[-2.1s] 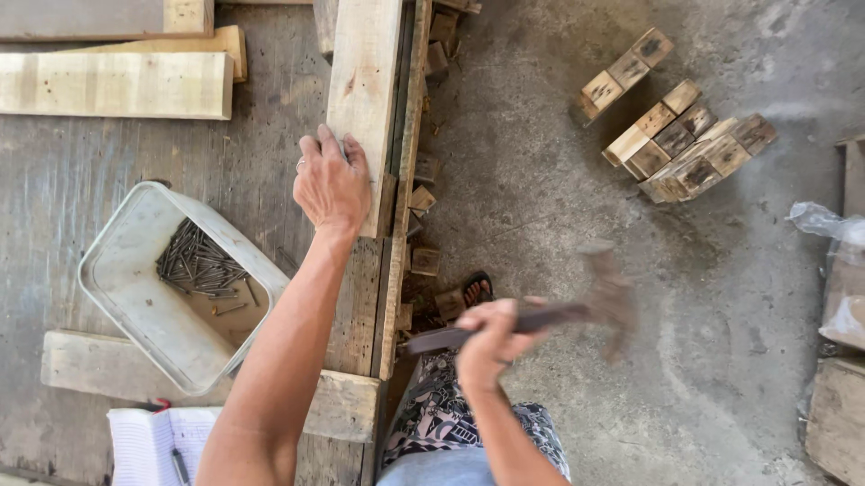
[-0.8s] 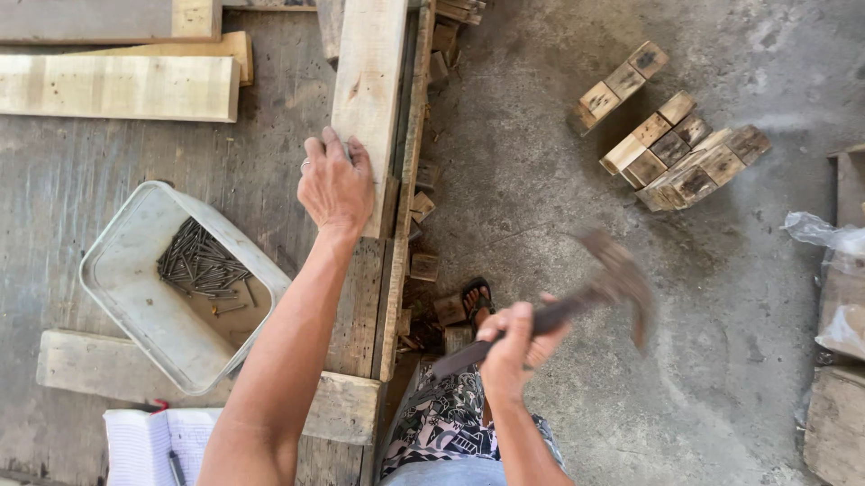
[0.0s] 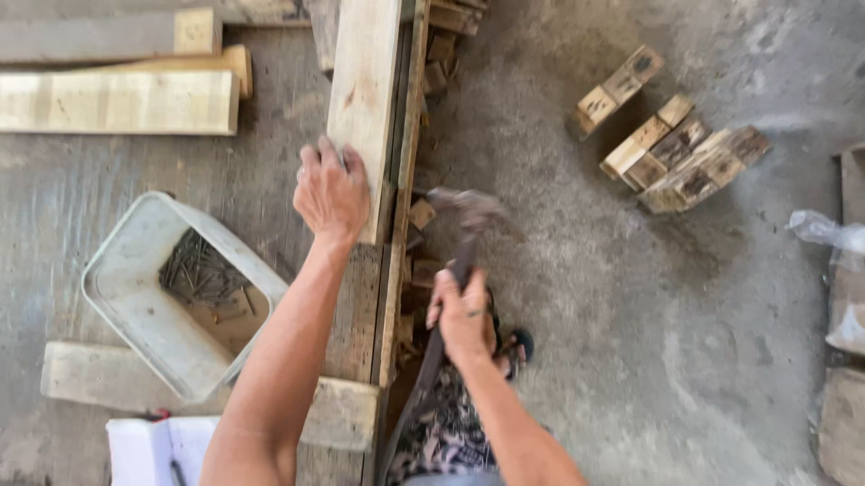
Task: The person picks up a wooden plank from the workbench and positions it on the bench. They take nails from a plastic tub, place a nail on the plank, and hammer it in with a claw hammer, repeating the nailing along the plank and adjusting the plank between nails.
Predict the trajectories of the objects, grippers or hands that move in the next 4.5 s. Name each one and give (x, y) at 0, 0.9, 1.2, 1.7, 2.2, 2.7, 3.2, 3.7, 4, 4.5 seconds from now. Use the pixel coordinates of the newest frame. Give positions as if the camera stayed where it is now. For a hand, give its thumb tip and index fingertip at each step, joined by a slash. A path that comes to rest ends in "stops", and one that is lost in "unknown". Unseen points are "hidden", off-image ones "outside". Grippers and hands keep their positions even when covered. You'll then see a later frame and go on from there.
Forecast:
claw hammer: (464, 257) (445, 268) (633, 333) (647, 335) (576, 290) (552, 291) (518, 258) (469, 279) (454, 268) (660, 362)
long pale plank with reddish knots: (365, 81) (363, 82) (367, 85) (367, 85) (369, 83) (369, 80) (367, 74) (368, 85) (373, 73) (383, 59)
left hand: (347, 143)/(322, 137) (350, 148)/(327, 142) (350, 151)/(324, 143) (351, 151)/(325, 141) (352, 150)/(327, 141) (352, 146)/(326, 138) (349, 147)/(327, 140) (351, 153)/(326, 139) (356, 149)/(334, 139) (414, 175)/(339, 138)
right hand: (436, 279)/(440, 280) (423, 279)/(433, 285) (578, 315)/(573, 327) (597, 321)/(597, 328) (541, 293)/(547, 294) (536, 295)/(535, 303) (501, 277)/(502, 276) (452, 294)/(455, 301) (432, 282)/(437, 283) (629, 351)/(640, 360)

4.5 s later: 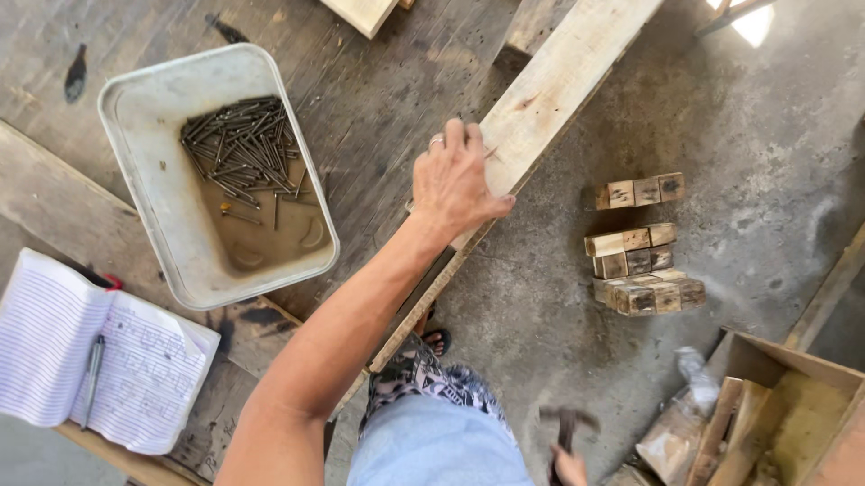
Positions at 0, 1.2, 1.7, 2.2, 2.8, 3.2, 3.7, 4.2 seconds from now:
claw hammer: (565, 437) (632, 287) (562, 355) (532, 344) (528, 354) (534, 352) (530, 335) (518, 309)
long pale plank with reddish knots: (557, 84) (508, 100) stops
small bunch of nails: hidden (501, 286) (482, 293) (468, 282) (469, 228) (471, 223) (476, 215) hidden
left hand: (509, 204)/(469, 123) (500, 267)/(506, 262) (496, 277)/(495, 271) (471, 285)/(477, 269) (464, 214)/(468, 209) (470, 210)/(475, 203) (476, 205)/(478, 202) (470, 220)/(470, 215)
right hand: (547, 417)/(550, 428) (619, 287)/(618, 291) (551, 359)/(550, 363) (519, 350)/(517, 349) (513, 358)/(513, 355) (518, 354)/(520, 352) (518, 337)/(511, 341) (505, 318)/(500, 312)

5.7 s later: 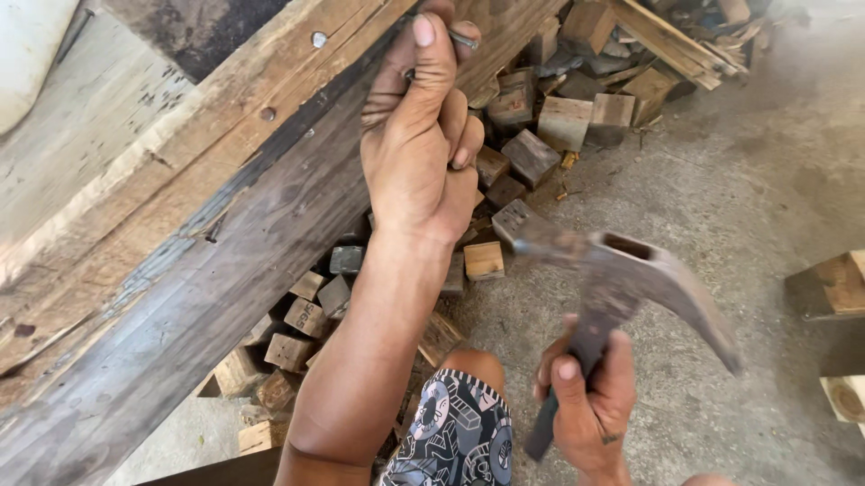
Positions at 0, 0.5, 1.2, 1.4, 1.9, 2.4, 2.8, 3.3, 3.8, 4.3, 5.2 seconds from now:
claw hammer: (595, 324) (528, 186) (559, 167) (587, 211) (602, 183) (717, 272) (760, 331) (825, 441) (837, 477) (798, 383) (806, 415)
steel nail: (461, 39) (461, 30) (458, 12) (452, 9) outside outside stops
left hand: (419, 44)/(448, 28) (439, 23)/(452, 4) (430, 12)/outside (437, 14)/(461, 15) (463, 28)/(465, 22) (449, 94)/(462, 64) (286, 105)/(233, 78) (285, 123)/(235, 85) (282, 112)/(233, 77) (290, 125)/(246, 88) (289, 132)/(248, 92)
right hand: (561, 357)/(569, 324) (474, 218)/(496, 206) (493, 202)/(514, 183) (517, 217)/(548, 197) (538, 194)/(566, 179) (600, 241)/(629, 230) (630, 284)/(661, 267) (724, 361)/(780, 350) (569, 248)/(604, 220) (512, 214)/(557, 177) (858, 418)/(756, 370)

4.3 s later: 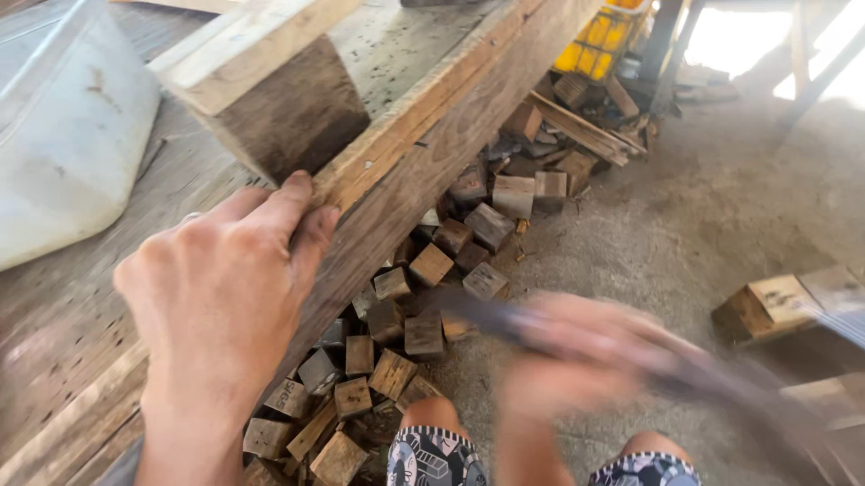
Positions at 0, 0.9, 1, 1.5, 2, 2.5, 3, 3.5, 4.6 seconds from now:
claw hammer: (683, 371) (690, 392) (489, 260) (464, 251) (457, 260) (458, 254) (491, 271) (489, 241) (569, 311)
left hand: (326, 225)/(292, 201) (330, 230)/(297, 205) (326, 225)/(292, 197) (326, 228)/(293, 200) (329, 235)/(295, 201) (324, 244)/(289, 212) (339, 234)/(298, 187) (327, 230)/(299, 198) (330, 272)/(281, 202)
right hand: (484, 276)/(511, 248) (717, 387)/(658, 368) (499, 284)/(502, 258) (427, 281)/(443, 264) (415, 273)/(432, 263) (416, 278)/(437, 260) (447, 286)/(471, 268) (449, 276)/(473, 262) (497, 314)/(516, 307)

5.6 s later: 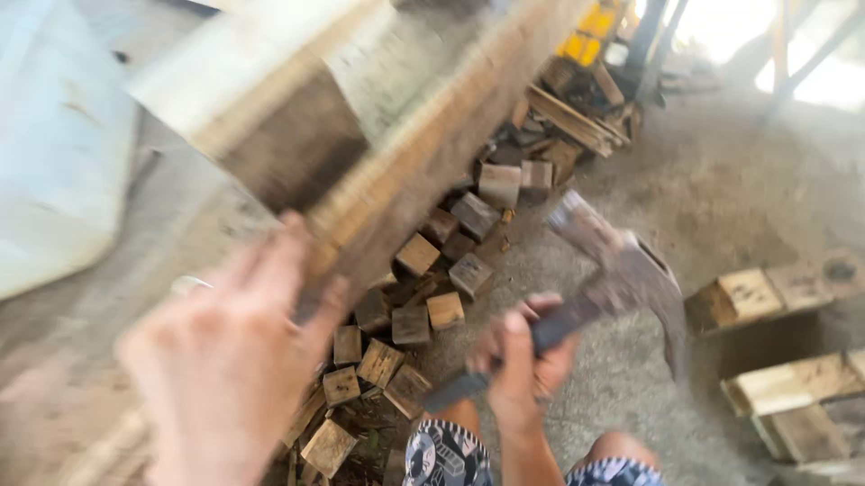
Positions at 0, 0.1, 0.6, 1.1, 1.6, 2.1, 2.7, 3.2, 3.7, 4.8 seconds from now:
claw hammer: (578, 311) (600, 321) (694, 319) (822, 316) (772, 160) outside outside outside outside outside
long pale plank with reddish knots: (264, 57) (264, 57) (264, 57) (264, 57) outside (490, 112) (483, 120) (505, 85) (543, 99) (558, 27)
small bunch of nails: hidden hidden (324, 347) (298, 302) (276, 266) (229, 345) hidden hidden outside (279, 204)
left hand: (345, 282)/(294, 233) (343, 280)/(304, 251) (344, 302)/(336, 335) (235, 280)/(245, 275) (296, 237)/(304, 245) (255, 280)/(243, 324) (273, 282)/(283, 336) (249, 221)/(286, 278) outside (269, 182)/(296, 180)
right hand: (508, 324)/(529, 312) (538, 331)/(560, 319) outside (836, 368)/outside (750, 184)/(778, 181) outside outside outside outside outside

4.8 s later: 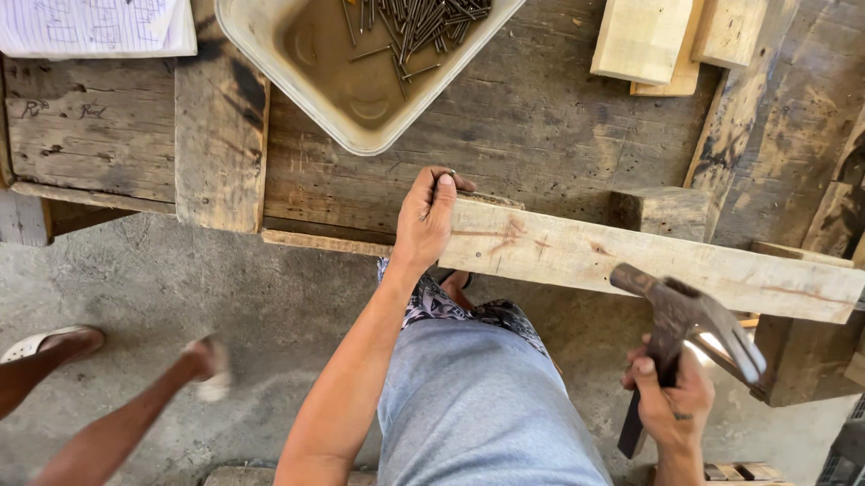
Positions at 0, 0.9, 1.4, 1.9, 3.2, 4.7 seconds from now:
claw hammer: (666, 340) (545, 159) (702, 234) (668, 313) (603, 271) (627, 253)
long pale plank with reddish knots: (642, 263) (640, 255) (656, 259) (656, 259) (656, 259) (655, 240)
small bunch of nails: (439, 189) (406, 200) (387, 207) (457, 211) (435, 191) hidden
left hand: (449, 178)/(459, 185) (441, 191)/(438, 191) (401, 194)/(408, 194) (479, 206)/(473, 195) (467, 180)/(464, 159) (463, 154)/(470, 159)
right hand: (640, 357)/(647, 345) (534, 163)/(538, 170) (685, 243)/(693, 214) (644, 331)/(667, 294) (583, 290)/(600, 235) (606, 292)/(615, 268)

